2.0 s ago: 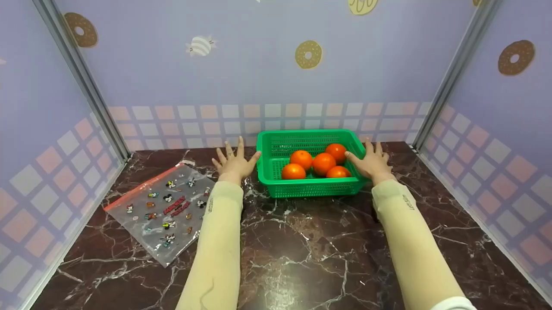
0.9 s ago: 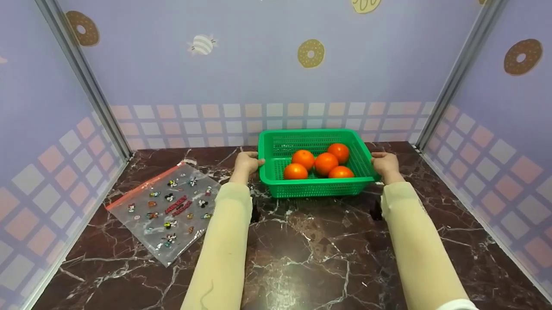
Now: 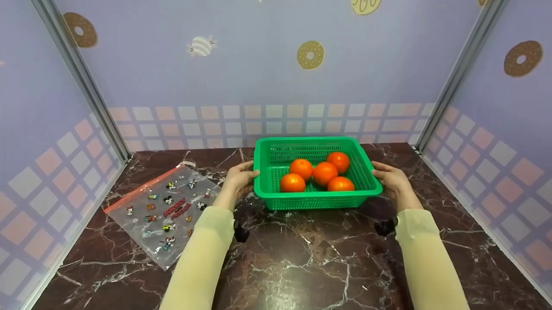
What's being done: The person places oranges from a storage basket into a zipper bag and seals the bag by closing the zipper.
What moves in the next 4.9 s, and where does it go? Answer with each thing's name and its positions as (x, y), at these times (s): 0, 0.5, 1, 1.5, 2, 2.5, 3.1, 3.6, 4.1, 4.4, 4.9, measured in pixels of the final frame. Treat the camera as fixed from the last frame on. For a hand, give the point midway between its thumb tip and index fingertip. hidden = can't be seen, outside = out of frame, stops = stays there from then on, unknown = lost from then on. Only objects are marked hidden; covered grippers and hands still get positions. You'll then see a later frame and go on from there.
green plastic basket: (314, 173) (314, 185) (313, 195) (312, 199) stops
clear zipper bag with red seal: (164, 214) (164, 214) (164, 214) (164, 214) (165, 212) (172, 209) (182, 218) (182, 213) (178, 213) (176, 213) (176, 222)
orange: (292, 184) (290, 198) (288, 209) (287, 215) stops
orange: (341, 186) (341, 201) (342, 212) (343, 216) stops
orange: (325, 173) (324, 186) (324, 195) stops
left hand: (254, 163) (248, 175) (245, 183) (244, 189) (238, 186) (191, 194) (195, 206) (192, 211) unknown
right hand: (368, 163) (370, 174) (370, 183) stops

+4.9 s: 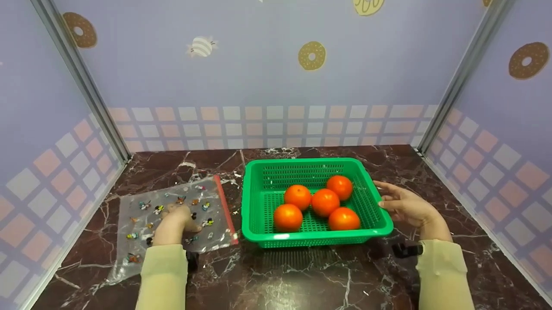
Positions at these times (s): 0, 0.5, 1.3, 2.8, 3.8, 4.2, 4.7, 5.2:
clear zipper bag with red seal: (175, 224) (174, 222) (174, 222) (185, 212) (199, 210) (200, 210) (210, 200) (218, 202)
left hand: (191, 216) (205, 210) (219, 212) (212, 178) (226, 180) (225, 183) (191, 172) (207, 169)
right hand: (372, 190) (371, 191) (371, 190) (373, 185) (245, 178) (237, 192) (261, 191) (267, 188)

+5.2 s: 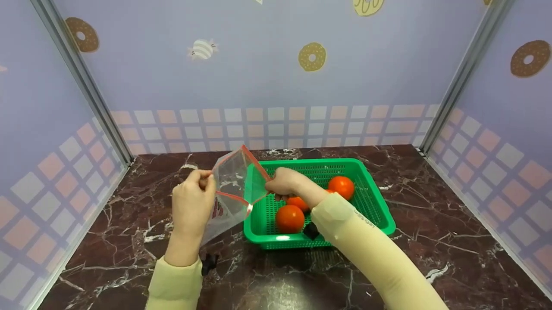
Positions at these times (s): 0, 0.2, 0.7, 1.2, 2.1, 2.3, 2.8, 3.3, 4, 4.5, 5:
orange: (290, 219) (290, 219) (290, 219) (290, 219) (290, 219) (289, 220) (289, 217) (290, 206) (276, 185) (252, 186) (226, 202)
left hand: (209, 171) (216, 172) (219, 172) (219, 173) (221, 174) (221, 174) (221, 174) (221, 174) (221, 175) (221, 175) (216, 174)
right hand: (268, 189) (265, 190) (264, 181) (272, 194) (278, 219) (280, 221) (279, 216) (280, 200) (271, 175) (248, 176) (249, 174)

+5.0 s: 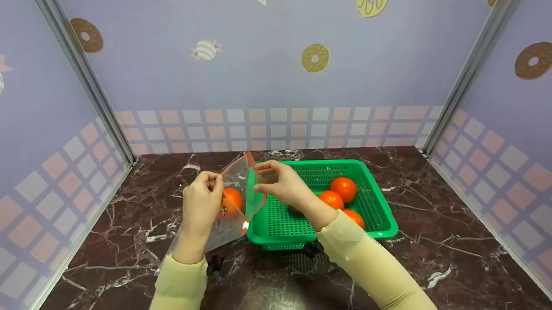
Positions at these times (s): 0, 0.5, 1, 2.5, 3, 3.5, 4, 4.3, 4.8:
orange: (229, 203) (219, 213) (212, 223) (218, 223) stops
orange: (354, 219) (354, 219) (354, 219) (354, 219) (354, 219) (344, 223) (345, 220) (338, 209) (316, 190)
left hand: (219, 174) (211, 171) (201, 170) (218, 173) stops
right hand: (252, 174) (255, 183) (260, 178) (313, 201) (332, 207) (338, 222) (337, 207) (328, 199) (310, 180)

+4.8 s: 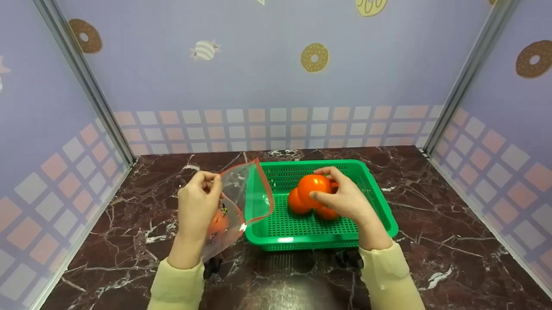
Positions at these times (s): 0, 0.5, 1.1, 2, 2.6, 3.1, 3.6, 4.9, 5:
orange: (314, 191) (295, 187) (267, 184) (224, 230) (216, 220) stops
right hand: (309, 180) (293, 176) (263, 175) (237, 189) (247, 183) (263, 170) (283, 171) (315, 201) (315, 202)

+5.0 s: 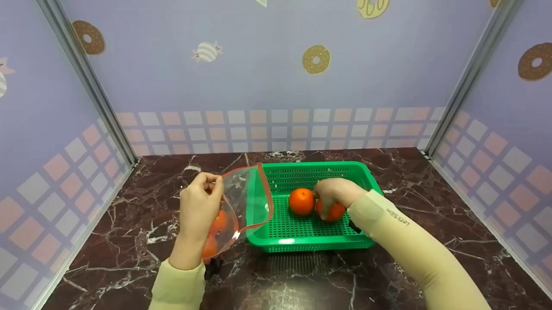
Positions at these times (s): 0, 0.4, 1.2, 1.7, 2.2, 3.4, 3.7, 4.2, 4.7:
orange: (330, 208) (331, 210) (327, 203) (311, 190) (292, 183) (261, 188) (257, 192) (244, 204) (224, 230)
right hand: (316, 204) (321, 208) (317, 197) (304, 185) (288, 176) (257, 180) (253, 184) (244, 190) (246, 191)

